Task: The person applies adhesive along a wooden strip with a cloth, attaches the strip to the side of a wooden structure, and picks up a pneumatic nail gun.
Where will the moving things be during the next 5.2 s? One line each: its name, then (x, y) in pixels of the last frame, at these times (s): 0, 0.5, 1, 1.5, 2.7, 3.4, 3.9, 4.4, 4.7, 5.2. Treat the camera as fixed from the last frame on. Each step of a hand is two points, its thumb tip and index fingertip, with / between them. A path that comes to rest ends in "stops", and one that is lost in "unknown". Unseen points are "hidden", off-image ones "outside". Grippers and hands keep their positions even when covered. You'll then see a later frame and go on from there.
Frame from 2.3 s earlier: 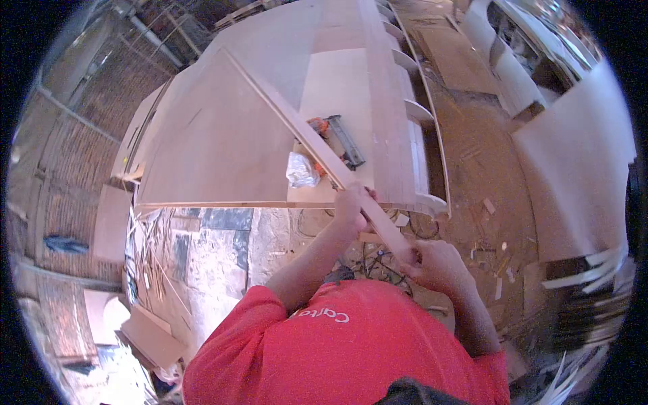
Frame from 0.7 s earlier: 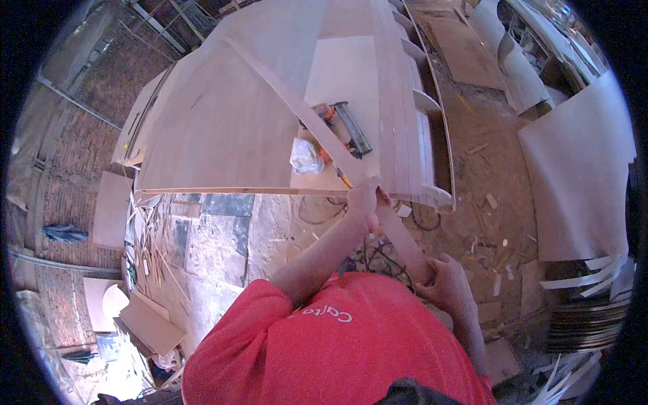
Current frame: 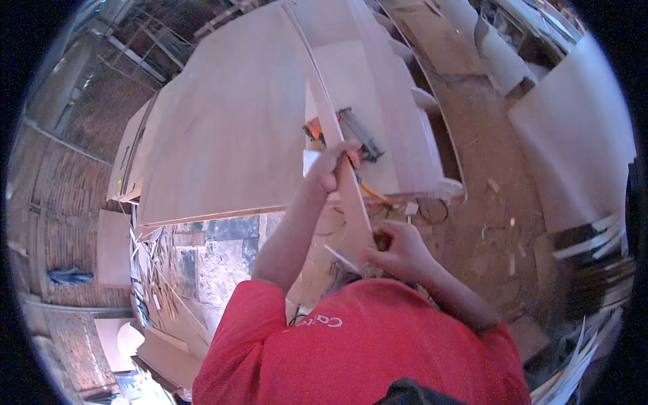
bundle of long thin wooden strips: (322, 101) (248, 143) (239, 159) (242, 167) (226, 132) (228, 127) (234, 112) (230, 144) (220, 164) (227, 169)
white cloth-like bag of adhesive: (310, 161) (310, 161) (310, 161) (310, 161) (308, 170) (312, 132) (354, 158) (340, 158) (334, 151) (338, 150)
left hand: (352, 140)/(351, 147) (258, 189)/(257, 193) (244, 240)/(244, 242) (244, 217)/(236, 219) (226, 191)/(222, 186) (212, 200)/(205, 197) (228, 154)/(222, 152) (225, 166)/(221, 164) (206, 195)/(203, 192) (209, 197)/(205, 192)
right hand: (363, 254)/(366, 240) (251, 264)/(265, 250) (320, 246)/(327, 242) (351, 206)/(354, 201) (304, 158)/(307, 153) (313, 110)/(313, 110) (370, 132)/(358, 130) (354, 133)/(342, 132) (344, 122)/(334, 124) (352, 123)/(339, 124)

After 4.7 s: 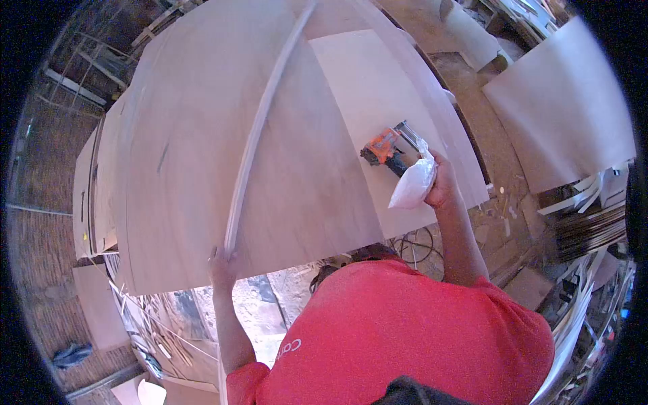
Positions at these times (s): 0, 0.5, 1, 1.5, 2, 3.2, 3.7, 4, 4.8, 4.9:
bundle of long thin wooden strips: (236, 208) (242, 210) (270, 150) (287, 115) (254, 202) (258, 224) (267, 202) stops
white cloth-like bag of adhesive: (414, 181) (426, 183) (448, 187) (468, 202) (428, 175) (347, 115) (349, 120) (388, 89) (402, 77) (402, 77)
left hand: (231, 254)/(224, 251) (230, 253)/(222, 247) (283, 150)/(266, 141) (288, 121)/(276, 121) (255, 208)/(245, 210) (266, 223)/(246, 211) (308, 157)/(295, 155) (306, 155)/(296, 154) stops
right hand: (430, 150)/(423, 153) (447, 154)/(433, 155) (469, 159)/(456, 158) (482, 180)/(477, 177) (421, 150)/(424, 143) (336, 116)/(331, 104) (339, 120)/(333, 107) (377, 65)/(378, 68) (376, 61)/(381, 65) (374, 62)/(379, 64)

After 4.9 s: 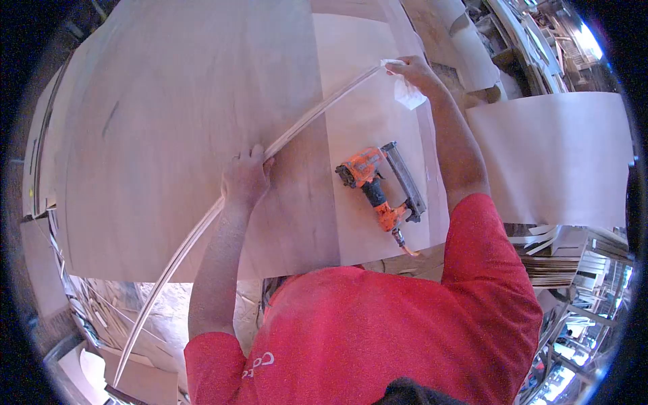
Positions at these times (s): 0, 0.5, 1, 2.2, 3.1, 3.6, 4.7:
white cloth-like bag of adhesive: (407, 91) (406, 88) (403, 85) (393, 108) (398, 106) (402, 97) (400, 92)
right hand: (385, 66)/(388, 70) (384, 66)/(384, 64) (385, 65)/(384, 62) (383, 113)/(404, 97) (394, 83)/(396, 80) (400, 73)/(394, 72) (387, 62)/(384, 67)

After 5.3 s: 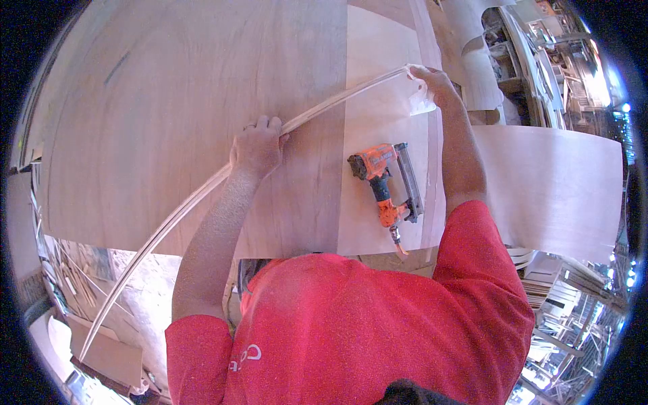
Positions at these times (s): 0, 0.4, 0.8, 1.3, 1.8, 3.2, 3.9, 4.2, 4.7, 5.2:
white cloth-like bag of adhesive: (419, 96) (420, 94) (424, 95) (414, 69) (447, 70) (355, 87) (413, 74) (409, 71) (398, 74) (381, 83)
right hand: (411, 68)/(408, 69) (412, 60)/(406, 70) (411, 67)/(411, 70) (410, 69)/(411, 65) (410, 68)/(407, 67) (360, 88)/(354, 86) (409, 74)/(409, 72) (407, 72)/(405, 70) (397, 76)/(396, 74) (381, 82)/(380, 82)

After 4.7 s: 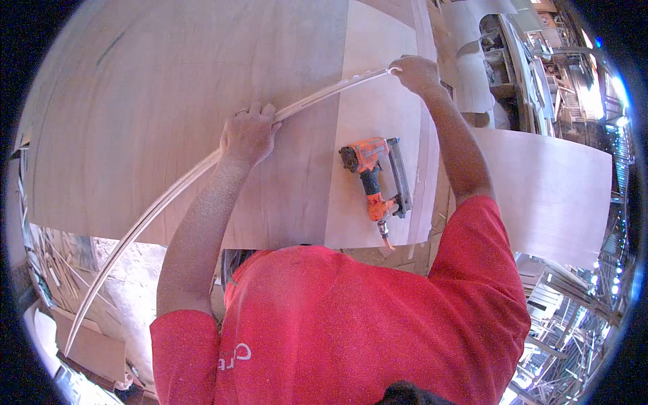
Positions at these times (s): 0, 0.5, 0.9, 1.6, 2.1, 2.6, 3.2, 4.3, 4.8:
bundle of long thin wooden strips: (217, 156) (218, 155) (219, 155) (216, 158) (216, 163) (221, 150) (243, 128) (228, 146) (229, 142)
white cloth-like bag of adhesive: (396, 70) (378, 77) (360, 84) (426, 129) (436, 112) (442, 145) (427, 124) (404, 102) (397, 90)
left hand: (277, 124)/(266, 118) (275, 125)/(266, 119) (275, 126)/(267, 119) (278, 124)/(269, 116) (280, 127)/(269, 121) (281, 115)/(273, 110) (306, 101)/(300, 87) (287, 110)/(281, 103) (282, 104)/(279, 99)
right hand: (395, 72)/(393, 70) (379, 77)/(377, 76) (360, 84)/(356, 84) (453, 119)/(444, 110) (459, 117)/(454, 101) (483, 129)/(467, 120) (449, 105)/(435, 102) (392, 77)/(389, 64) (383, 62)/(381, 62)

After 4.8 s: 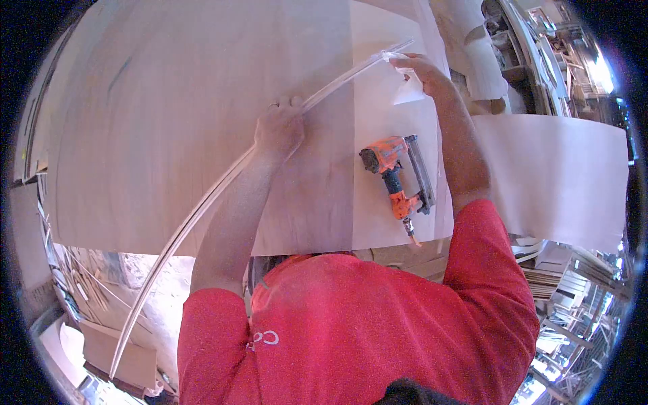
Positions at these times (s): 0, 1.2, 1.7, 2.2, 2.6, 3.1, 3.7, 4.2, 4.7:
white cloth-like bag of adhesive: (408, 87) (403, 82) (404, 81) (402, 82) (393, 82) (404, 88) (402, 86) (402, 80) (397, 86)
right hand: (391, 61)/(389, 61) (377, 59)/(378, 60) (376, 61)/(376, 64) (375, 61)/(376, 64) (367, 59)/(369, 64) (381, 62)/(381, 67) (374, 63)/(376, 66) (378, 55)/(381, 59) (367, 61)/(373, 71)

